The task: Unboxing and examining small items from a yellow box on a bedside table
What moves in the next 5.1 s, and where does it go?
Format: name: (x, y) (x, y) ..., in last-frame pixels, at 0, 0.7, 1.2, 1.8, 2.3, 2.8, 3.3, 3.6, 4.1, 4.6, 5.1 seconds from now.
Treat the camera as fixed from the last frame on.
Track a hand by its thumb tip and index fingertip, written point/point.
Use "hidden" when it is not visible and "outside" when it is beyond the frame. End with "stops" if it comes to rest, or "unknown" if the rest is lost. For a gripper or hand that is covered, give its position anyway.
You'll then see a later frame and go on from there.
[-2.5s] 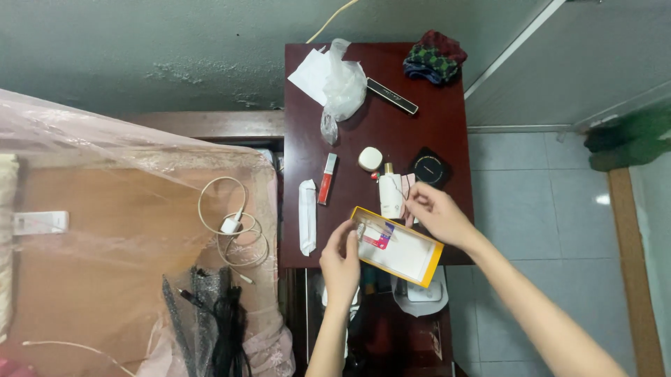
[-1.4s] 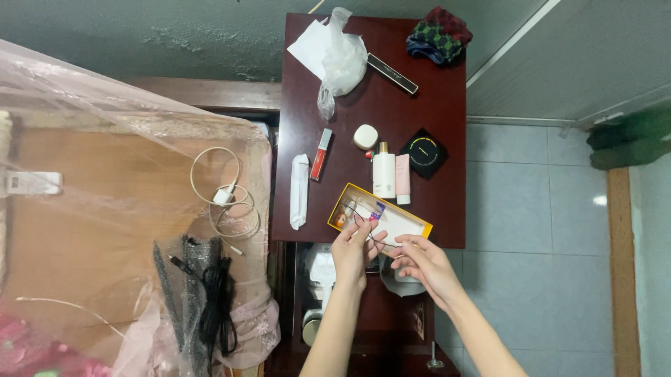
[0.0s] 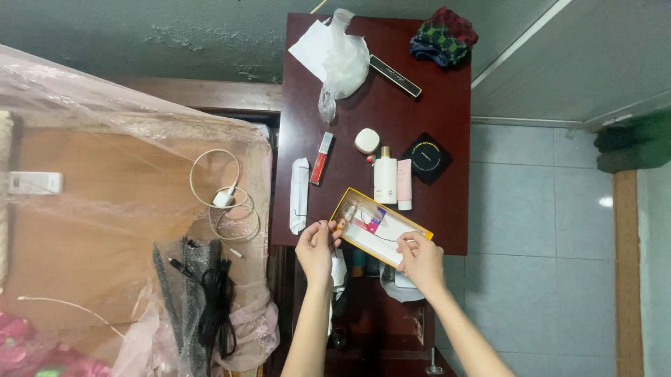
thin black cord: (369, 230) (359, 217) (358, 218) (378, 226) (379, 227) (385, 245) (376, 233) (374, 232) (360, 222) (363, 218) (368, 212)
left hand: (325, 223)/(323, 222) (336, 228)/(334, 228) (362, 235)/(358, 233) (377, 243)/(376, 247) (381, 249)/(383, 250) (373, 248)/(379, 250) (340, 223)/(333, 204) (338, 236)/(327, 210) (337, 236)/(331, 214) (328, 229)/(324, 216) (303, 220)/(292, 223)
right hand: (400, 242)/(397, 243) (388, 225)/(392, 228) (386, 224)/(388, 223) (408, 238)/(401, 234) (408, 251)/(408, 239) (406, 270)/(404, 260) (406, 246)/(403, 248) (397, 242)/(394, 243) (386, 230)/(386, 230) (384, 221)/(396, 219) (393, 236)/(391, 229)

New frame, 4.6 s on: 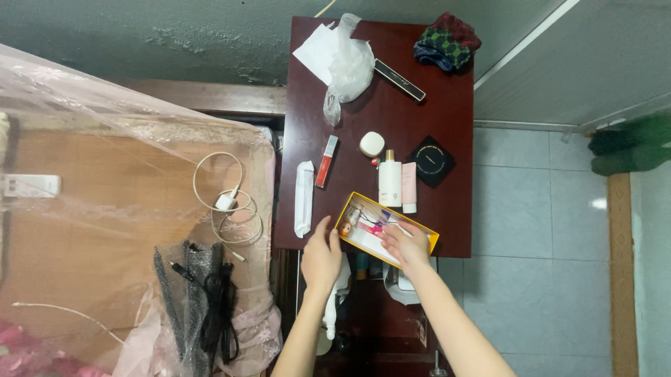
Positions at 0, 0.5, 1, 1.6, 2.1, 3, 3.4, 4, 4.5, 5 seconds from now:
thin black cord: (371, 221) (389, 212) stops
long white packet: (304, 199) (305, 193) (314, 202) (405, 230) (396, 232) (368, 234) (363, 234) (363, 237) (361, 234) hidden
left hand: (333, 233)/(330, 220) (307, 224)/(296, 227) (312, 237)/(304, 237) (391, 268)/(376, 271) (341, 238)/(328, 225) (336, 230)/(334, 221) (343, 226)/(338, 216) (343, 228)/(338, 223) (343, 225)/(341, 225) (342, 224)/(341, 227)
right hand: (389, 225)/(400, 223) (398, 240)/(396, 232) (390, 233)/(387, 229) (405, 238)/(402, 239) (397, 240)/(402, 237) (382, 237)/(383, 240) (374, 244)/(376, 238) (374, 247)/(374, 243) (361, 241)/(361, 232) (355, 238)/(357, 238)

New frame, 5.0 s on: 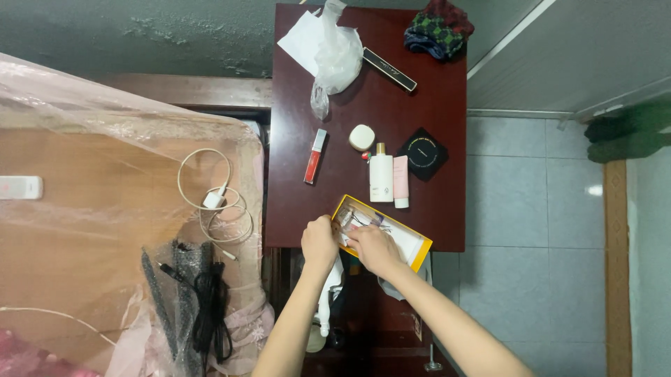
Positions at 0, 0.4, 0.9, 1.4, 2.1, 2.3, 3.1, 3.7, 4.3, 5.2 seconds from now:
yellow cardboard box: (380, 234) (380, 234) (382, 235) (382, 240) (384, 240) (385, 240) (374, 249) (362, 238) (343, 229) (341, 220)
long white packet: hidden hidden hidden hidden hidden hidden (359, 259) (343, 234) (305, 213) (305, 213)
left hand: (332, 227)/(331, 230) (333, 228)/(331, 230) (332, 229)/(333, 228) (334, 230)/(333, 224) (332, 229)/(332, 224) (333, 230)/(333, 225) (339, 236)/(330, 218) (340, 231)/(319, 204) (328, 247)/(313, 214) (334, 250)/(315, 225)
right hand: (345, 241)/(348, 241) (346, 241)/(348, 245) (350, 242)/(350, 241) (353, 244)/(347, 240) (354, 242)/(349, 240) (350, 244)/(346, 240) (370, 292)/(364, 267) (346, 277)/(346, 268) (394, 201)/(399, 195) (378, 181)/(391, 182)

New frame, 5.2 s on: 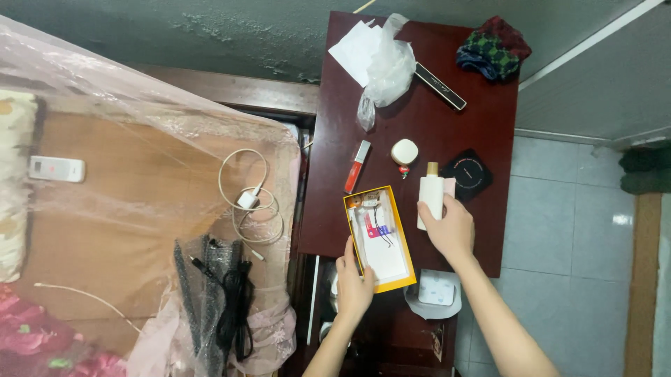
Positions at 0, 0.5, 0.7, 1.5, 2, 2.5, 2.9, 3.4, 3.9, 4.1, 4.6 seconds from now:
yellow cardboard box: (380, 240) (374, 237) (373, 239) (371, 239) (371, 238) stops
white bottle with gold cap: (430, 197) (376, 245) (363, 250) stops
pink cosmetic tube: (449, 188) (449, 188) (449, 188) (449, 188) (433, 214) (376, 253) stops
black square compact: (468, 174) (468, 174) (468, 174) (468, 174) (468, 174) (468, 174) (468, 174) (468, 174) (453, 175) (453, 186) (400, 249)
right hand: (421, 204)/(433, 205) (380, 261)/(381, 243) (364, 265)/(363, 246) (451, 215)/(459, 211) (427, 221)/(436, 220) (370, 264)/(384, 261) (379, 272)/(374, 264) (466, 180)/(474, 167) (440, 186)/(480, 155) (439, 191)/(475, 176) (402, 252)/(419, 258)

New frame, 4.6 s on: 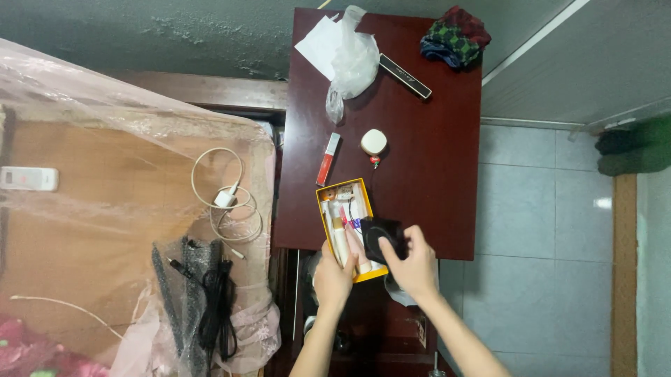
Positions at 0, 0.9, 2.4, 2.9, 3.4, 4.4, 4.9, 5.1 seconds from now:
black square compact: (383, 240) (372, 248) stops
red lip gloss with silver cap: (328, 159) (328, 159) (328, 159) (334, 151) (326, 162) (359, 255) stops
left hand: (355, 254)/(332, 240) (358, 255)/(333, 240) (326, 211)/(325, 194) (334, 163)/(323, 157) (335, 174)/(325, 178) (369, 257)/(347, 265) (331, 240)/(328, 246) (334, 244)/(328, 246)
right hand: (384, 242)/(400, 246) (368, 255)/(379, 242) (400, 222)/(400, 215) (392, 227)/(391, 219) (388, 232)/(390, 229) (395, 200)/(398, 205) (376, 161)/(402, 133) (368, 156)/(387, 137)

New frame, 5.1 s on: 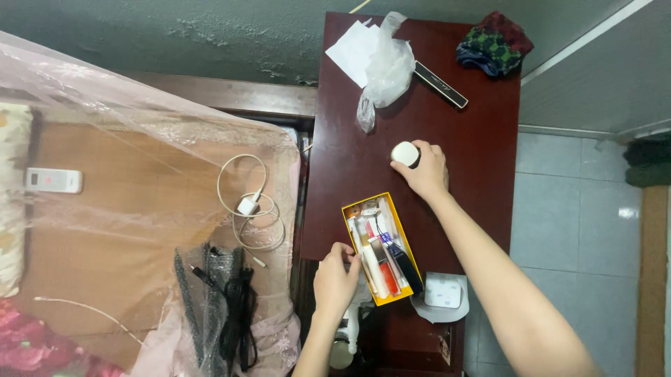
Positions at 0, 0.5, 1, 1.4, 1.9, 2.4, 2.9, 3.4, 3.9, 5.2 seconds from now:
small white cream jar: (405, 155) (386, 208) (382, 218) stops
left hand: (358, 256)/(352, 257) (363, 255)/(351, 234) (366, 256)/(350, 227) (358, 254)/(349, 219) (374, 238)/(364, 222) (371, 218)/(369, 212) (374, 227)/(369, 224) (372, 229)/(369, 224) (361, 235)/(370, 226) (351, 243)/(351, 229)
right hand: (393, 165)/(413, 145) (383, 224)/(386, 193) (384, 234)/(379, 205) (384, 236)/(376, 203) (383, 239)/(380, 211) (388, 234)/(383, 213) (389, 233)/(386, 211) (416, 182)/(416, 174) (405, 179)/(413, 173) (397, 213)/(391, 202)

